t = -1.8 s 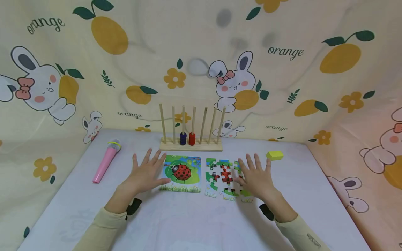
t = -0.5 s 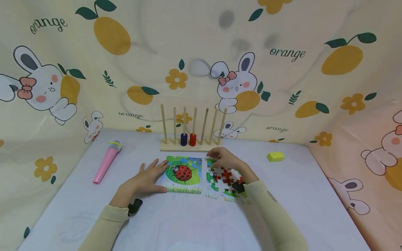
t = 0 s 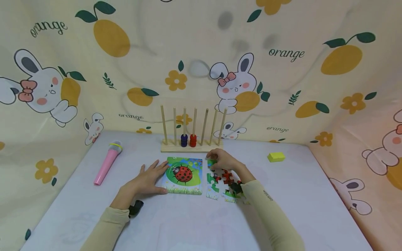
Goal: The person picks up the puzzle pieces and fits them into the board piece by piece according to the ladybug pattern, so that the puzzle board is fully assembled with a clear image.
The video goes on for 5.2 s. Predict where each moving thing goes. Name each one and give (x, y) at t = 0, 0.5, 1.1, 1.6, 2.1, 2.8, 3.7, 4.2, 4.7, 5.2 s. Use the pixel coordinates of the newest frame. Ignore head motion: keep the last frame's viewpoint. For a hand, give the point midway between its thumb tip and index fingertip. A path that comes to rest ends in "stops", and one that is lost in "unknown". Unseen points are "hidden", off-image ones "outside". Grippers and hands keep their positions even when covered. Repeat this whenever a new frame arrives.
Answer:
green corner puzzle piece: (212, 164) (211, 163) (211, 162) (204, 161) (177, 161) (173, 162) stops
right hand: (212, 163) (213, 164) (213, 163) (204, 161) (181, 161) (176, 162) (175, 165) (175, 165) (177, 171) (178, 176)

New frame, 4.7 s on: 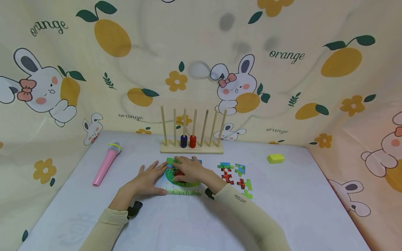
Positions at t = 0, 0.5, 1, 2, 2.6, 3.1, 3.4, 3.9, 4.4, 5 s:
right hand: (177, 171) (178, 177) (176, 177) (208, 163) (228, 165) stops

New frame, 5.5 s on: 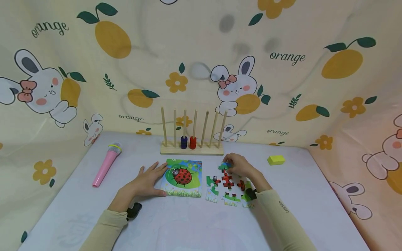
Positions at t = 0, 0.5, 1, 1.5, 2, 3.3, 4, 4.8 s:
blue-green edge puzzle piece: (224, 166) (221, 163) (195, 162) (183, 164) (182, 164) (182, 163) (183, 164) hidden
right hand: (229, 167) (225, 163) (201, 161) (188, 164) (185, 165) stops

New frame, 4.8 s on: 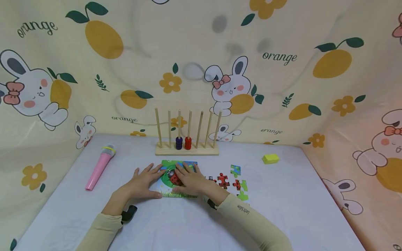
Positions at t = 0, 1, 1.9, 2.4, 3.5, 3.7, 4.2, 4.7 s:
blue corner puzzle piece: (236, 169) (236, 169) (235, 168) (235, 168) (235, 167) (234, 167) (232, 165) (214, 162)

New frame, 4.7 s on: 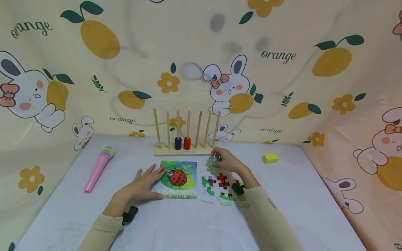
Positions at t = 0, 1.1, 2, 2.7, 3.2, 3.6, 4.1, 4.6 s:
blue corner puzzle piece: (213, 162) (188, 163) stops
right hand: (215, 162) (191, 164) (191, 167) (190, 168) stops

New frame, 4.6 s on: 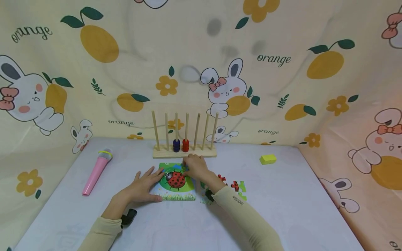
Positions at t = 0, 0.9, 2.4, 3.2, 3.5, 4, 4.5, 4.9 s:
ladybug head puzzle piece: (203, 184) (203, 184) (203, 184) (205, 181) (205, 181) (205, 181) (194, 179) (172, 177)
right hand: (186, 171) (187, 171) (206, 178) (209, 181) (210, 182) (209, 179) (198, 175) (179, 175)

